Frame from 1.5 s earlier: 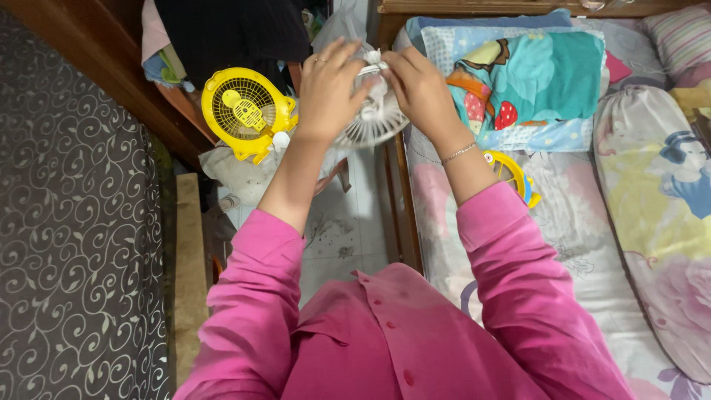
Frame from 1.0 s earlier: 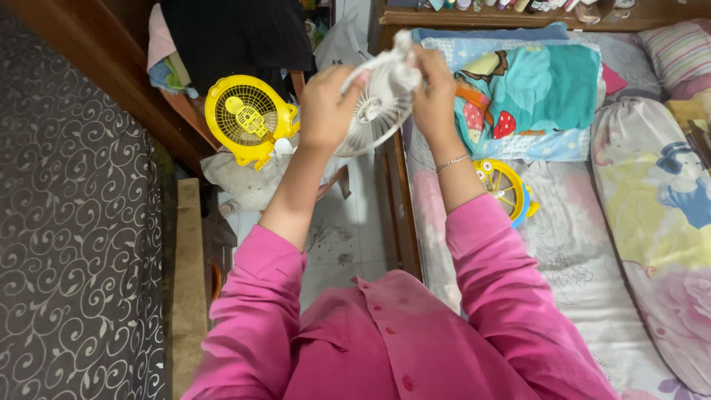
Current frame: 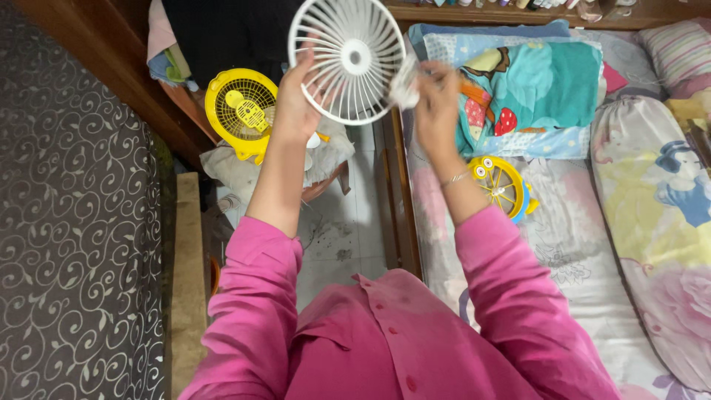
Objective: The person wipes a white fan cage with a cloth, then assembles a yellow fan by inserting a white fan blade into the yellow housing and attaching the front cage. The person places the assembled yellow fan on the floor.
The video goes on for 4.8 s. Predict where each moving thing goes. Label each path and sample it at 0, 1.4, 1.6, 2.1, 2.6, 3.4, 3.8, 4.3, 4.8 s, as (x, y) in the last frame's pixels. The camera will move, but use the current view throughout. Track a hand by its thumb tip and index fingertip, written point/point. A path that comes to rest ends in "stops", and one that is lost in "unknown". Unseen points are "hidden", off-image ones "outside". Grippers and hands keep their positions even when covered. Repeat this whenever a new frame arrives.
white round fan cage: (350, 59) (382, 76) (383, 66) (468, 59) (419, 72) (383, 76) (399, 140) (336, 131) (340, 126)
white three-blade fan propeller: (312, 141) (312, 141) (312, 141) (312, 141) (312, 141) (312, 141) (312, 141) (312, 141) (304, 155)
left hand: (307, 55)/(318, 46) (340, 64)/(337, 26) (383, 90)/(383, 64) (293, 57)/(326, 60) (298, 60)/(331, 70) (289, 84)/(317, 85) (286, 128)/(302, 132) (292, 149)/(285, 148) (312, 158)/(311, 138)
right hand: (413, 89)/(411, 76) (438, 89)/(426, 100) (439, 61)/(422, 62) (443, 90)/(468, 59) (426, 109)/(426, 104) (400, 99)/(399, 81) (418, 135)/(414, 130) (354, 132)/(350, 134) (347, 140)/(351, 136)

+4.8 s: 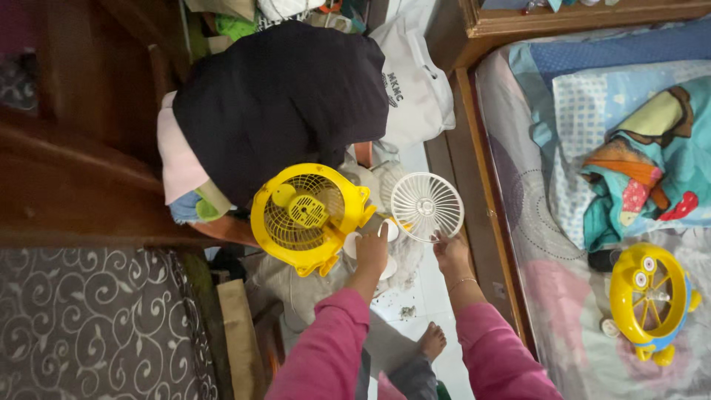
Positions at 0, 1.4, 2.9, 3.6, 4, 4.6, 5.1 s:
white round fan cage: (427, 207) (450, 270) stops
white three-blade fan propeller: (374, 244) outside outside (470, 300) (434, 283) (447, 277) (631, 364)
yellow fan rear housing: (308, 216) (308, 216) (308, 216) (354, 231) (359, 226) (367, 247) (511, 290)
left hand: (386, 247)/(383, 220) (514, 188)/(516, 178) (663, 265)/(645, 244) (347, 249)/(316, 233) (325, 219)/(311, 211) (365, 239)/(357, 212) (539, 303)/(564, 269)
right hand: (439, 229)/(443, 221) outside (710, 338)/outside (455, 267)/(460, 249) (426, 261)/(423, 252) (436, 262)/(428, 245) (532, 282)/(518, 252)

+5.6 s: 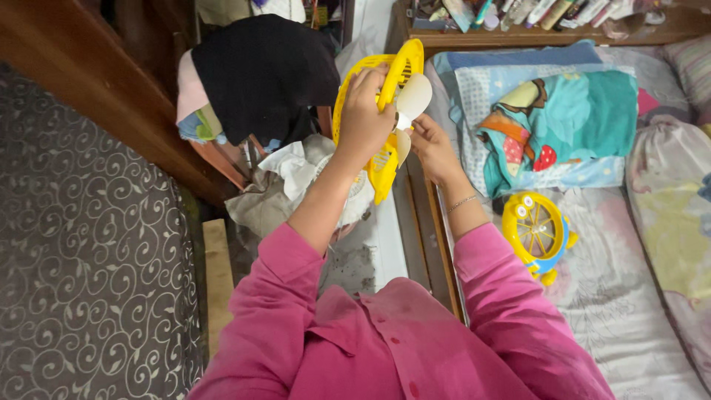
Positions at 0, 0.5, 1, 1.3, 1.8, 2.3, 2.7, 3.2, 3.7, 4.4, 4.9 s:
white three-blade fan propeller: (407, 117) (404, 126) (400, 122) (406, 114) (394, 118) (383, 121) (384, 122) (378, 131) (369, 143) (369, 132) (383, 127)
yellow fan rear housing: (378, 117) (381, 107) (395, 102) (401, 99) (402, 97) (389, 118) (389, 118) (379, 128) (375, 137) (374, 127) (380, 123)
left hand: (388, 103)/(388, 76) (397, 101)/(398, 77) (395, 97)/(400, 80) (402, 101)/(409, 88) (408, 106)/(414, 91) (352, 91)/(360, 73) (353, 98)/(360, 79) (345, 93)/(353, 79) (365, 147)/(326, 76) (362, 136)/(330, 67) (356, 95)/(316, 31)
right hand: (408, 129)/(402, 114) (405, 137)/(405, 118) (400, 122)/(402, 112) (401, 117)/(396, 110) (405, 116)/(407, 108) (399, 125)/(461, 66) (389, 132)/(417, 117) (386, 135)/(437, 65) (373, 144)/(419, 73) (374, 141)/(422, 66) (409, 94)/(430, 86)

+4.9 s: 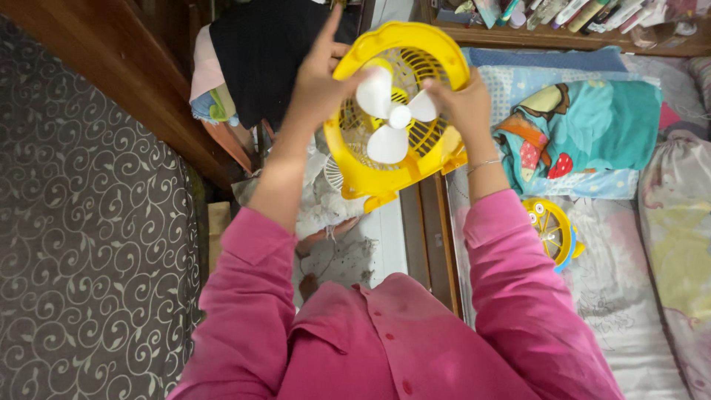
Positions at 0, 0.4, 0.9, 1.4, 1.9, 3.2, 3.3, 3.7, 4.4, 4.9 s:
white three-blade fan propeller: (398, 116) (408, 113) (409, 100) (404, 98) (404, 80) (515, 162) (512, 164) (505, 174) (509, 176) (502, 178)
yellow fan rear housing: (396, 113) (405, 109) (409, 98) (420, 57) (408, 72) (512, 174) (510, 177) (511, 172) (513, 177) (504, 182)
left hand: (371, 80)/(333, 8) (363, 102)/(352, 60) (388, 85)/(371, 38) (420, 101)/(415, 35) (386, 68)/(382, 26) (466, 177)/(471, 170) (464, 181)/(467, 174) (471, 173)/(469, 176) (472, 177)/(466, 179) (466, 191)/(456, 187)
right hand: (427, 82)/(451, 74) (448, 68)/(453, 74) (410, 119)/(421, 84) (429, 77)/(409, 70) (422, 74)/(414, 86) (494, 197)/(496, 182) (495, 201)/(495, 186) (489, 209)/(493, 195) (495, 202)/(499, 204) (490, 204)/(489, 205)

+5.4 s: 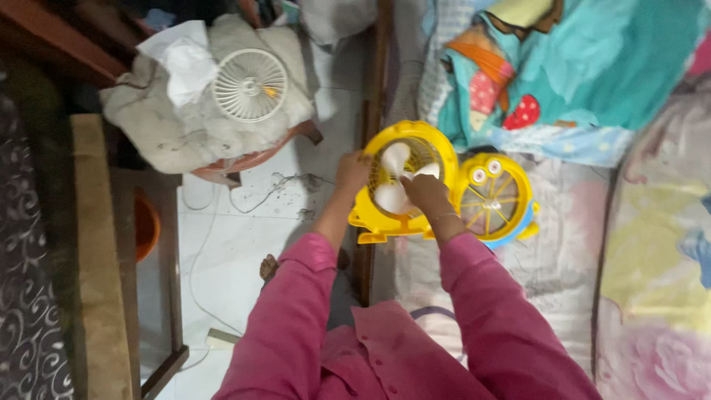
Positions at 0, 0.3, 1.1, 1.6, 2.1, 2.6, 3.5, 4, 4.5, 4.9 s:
white three-blade fan propeller: (402, 178) (403, 173) (420, 179) (428, 173) stops
yellow fan rear housing: (404, 180) (405, 177) (422, 180) (431, 175) (429, 173) (429, 173) (429, 173) (429, 177) (429, 181) (424, 182)
yellow and blue cartoon-face front cage: (492, 202) (492, 202) (492, 202) (500, 208) (499, 220) (544, 220) (420, 168) stops
left hand: (372, 156)/(369, 155) (368, 145)/(369, 144) (380, 150)/(378, 148) (397, 151)/(386, 134) (494, 189)/(497, 175) (515, 182)/(501, 175) (389, 148)/(375, 133) (396, 153)/(384, 135) (396, 158)/(381, 137) (391, 157)/(378, 149)
right hand: (400, 179)/(413, 182) (399, 178)/(408, 169) (472, 166)/(476, 135) (515, 178)/(523, 169) (535, 192)/(531, 171) (597, 173)/(597, 158) (461, 142)/(467, 122) (462, 149)/(465, 128) (460, 155)/(468, 133) (457, 152)/(465, 144)

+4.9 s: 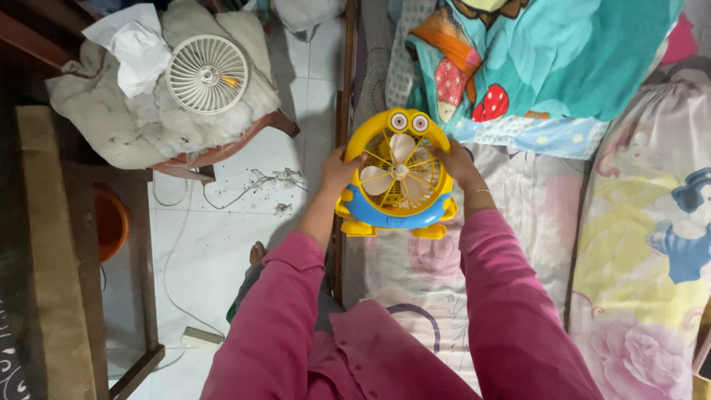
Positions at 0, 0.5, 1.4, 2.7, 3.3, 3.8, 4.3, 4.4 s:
white three-blade fan propeller: (398, 172) (370, 151) outside outside (16, 81) (31, 88) (38, 71) (38, 86)
yellow fan rear housing: (396, 181) (366, 163) outside outside (8, 91) (23, 97) (40, 83) (38, 96)
yellow and blue cartoon-face front cage: (400, 171) (371, 152) outside outside outside (12, 93) (28, 76) (28, 86)
left hand: (364, 157)/(351, 149) (322, 120)/(305, 104) outside outside outside (0, 28)/outside (9, 12)/outside (13, 30)/outside
right hand: (431, 150)/(440, 142) (421, 123)/(428, 107) outside (82, 47)/(80, 8) (57, 36)/outside (72, 42)/(59, 14) (89, 41)/(88, 27) (87, 52)/(87, 37)

